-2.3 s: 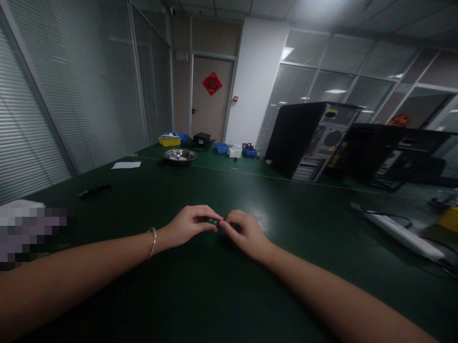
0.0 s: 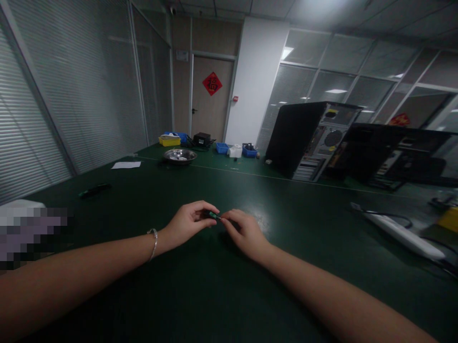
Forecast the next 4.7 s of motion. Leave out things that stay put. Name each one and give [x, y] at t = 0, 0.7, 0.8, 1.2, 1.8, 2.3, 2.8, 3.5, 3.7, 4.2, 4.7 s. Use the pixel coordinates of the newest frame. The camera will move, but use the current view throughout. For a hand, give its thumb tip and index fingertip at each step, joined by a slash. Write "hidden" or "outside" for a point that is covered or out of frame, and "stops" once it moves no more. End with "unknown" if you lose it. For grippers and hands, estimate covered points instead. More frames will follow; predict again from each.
small black device with green circuit board: [211, 215] [214, 217] [214, 216] [213, 223] [212, 234] [213, 229] [215, 221] stops
left hand: [215, 224]/[219, 213] [216, 219]/[220, 212] [215, 216]/[219, 212] [218, 233]/[222, 237] [217, 224]/[217, 226] [217, 244]/[215, 228] [217, 235]/[219, 216] [218, 235]/[219, 218] [219, 236]/[219, 219] [219, 224]/[220, 217] [215, 225]/[218, 214]
right hand: [224, 222]/[219, 223] [224, 221]/[219, 223] [225, 219]/[221, 222] [225, 219]/[223, 223] [224, 227]/[221, 224] [222, 238]/[221, 231] [224, 225]/[221, 217] [222, 227]/[219, 220] [222, 227]/[219, 220] [222, 227]/[216, 218] [221, 229]/[215, 214]

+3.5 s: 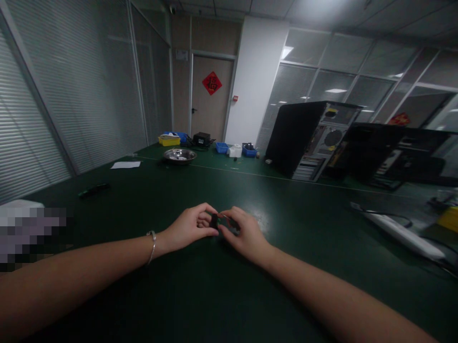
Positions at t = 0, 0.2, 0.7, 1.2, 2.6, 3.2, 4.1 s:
left hand: [218, 236]/[219, 218] [219, 236]/[219, 219] [219, 224]/[220, 217] [215, 225]/[218, 214] stops

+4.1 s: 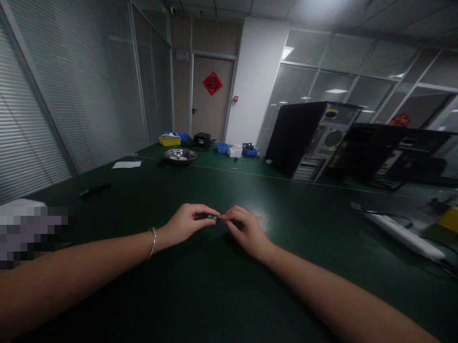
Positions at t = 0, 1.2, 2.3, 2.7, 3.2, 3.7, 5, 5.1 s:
left hand: [214, 222]/[221, 215] [214, 218]/[221, 207] [214, 222]/[218, 214] [215, 224]/[218, 215] [213, 215]/[217, 210] [217, 230]/[224, 232] [215, 210]/[215, 221] [215, 209]/[216, 220]

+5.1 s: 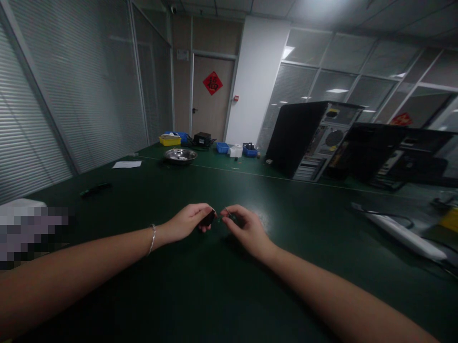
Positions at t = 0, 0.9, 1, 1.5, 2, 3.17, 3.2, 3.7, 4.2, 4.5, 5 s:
left hand: [215, 209]/[216, 219] [218, 213]/[219, 223] [218, 213]/[219, 223] [221, 227]/[227, 221] [219, 225]/[220, 227] [214, 215]/[221, 211] [214, 214]/[220, 211] [213, 216]/[220, 211] stops

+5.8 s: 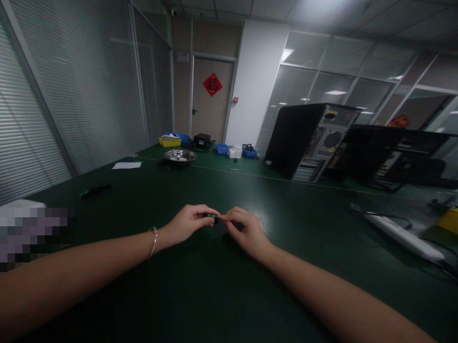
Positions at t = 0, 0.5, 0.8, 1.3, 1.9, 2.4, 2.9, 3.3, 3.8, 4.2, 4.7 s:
left hand: [214, 222]/[221, 216] [214, 217]/[219, 208] [213, 215]/[220, 209] [215, 222]/[219, 211] [213, 217]/[217, 211] [213, 214]/[217, 212] [212, 213]/[216, 213] [212, 213]/[217, 212] [213, 214]/[218, 214] [209, 206]/[211, 202] [214, 214]/[219, 207]

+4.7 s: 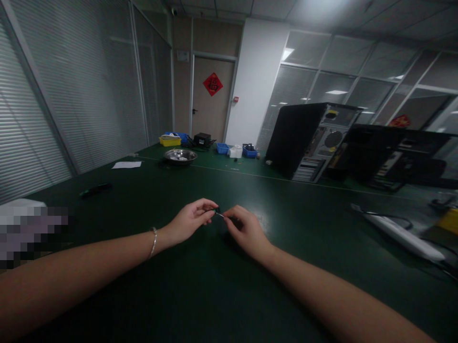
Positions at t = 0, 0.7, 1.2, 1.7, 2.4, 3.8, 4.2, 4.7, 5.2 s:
left hand: [215, 214]/[219, 207] [213, 217]/[218, 214] [215, 217]/[220, 211] [215, 217]/[219, 213] [214, 216]/[219, 211] [214, 222]/[218, 215] [216, 223]/[218, 214] [215, 218]/[218, 212] [217, 227]/[220, 232]

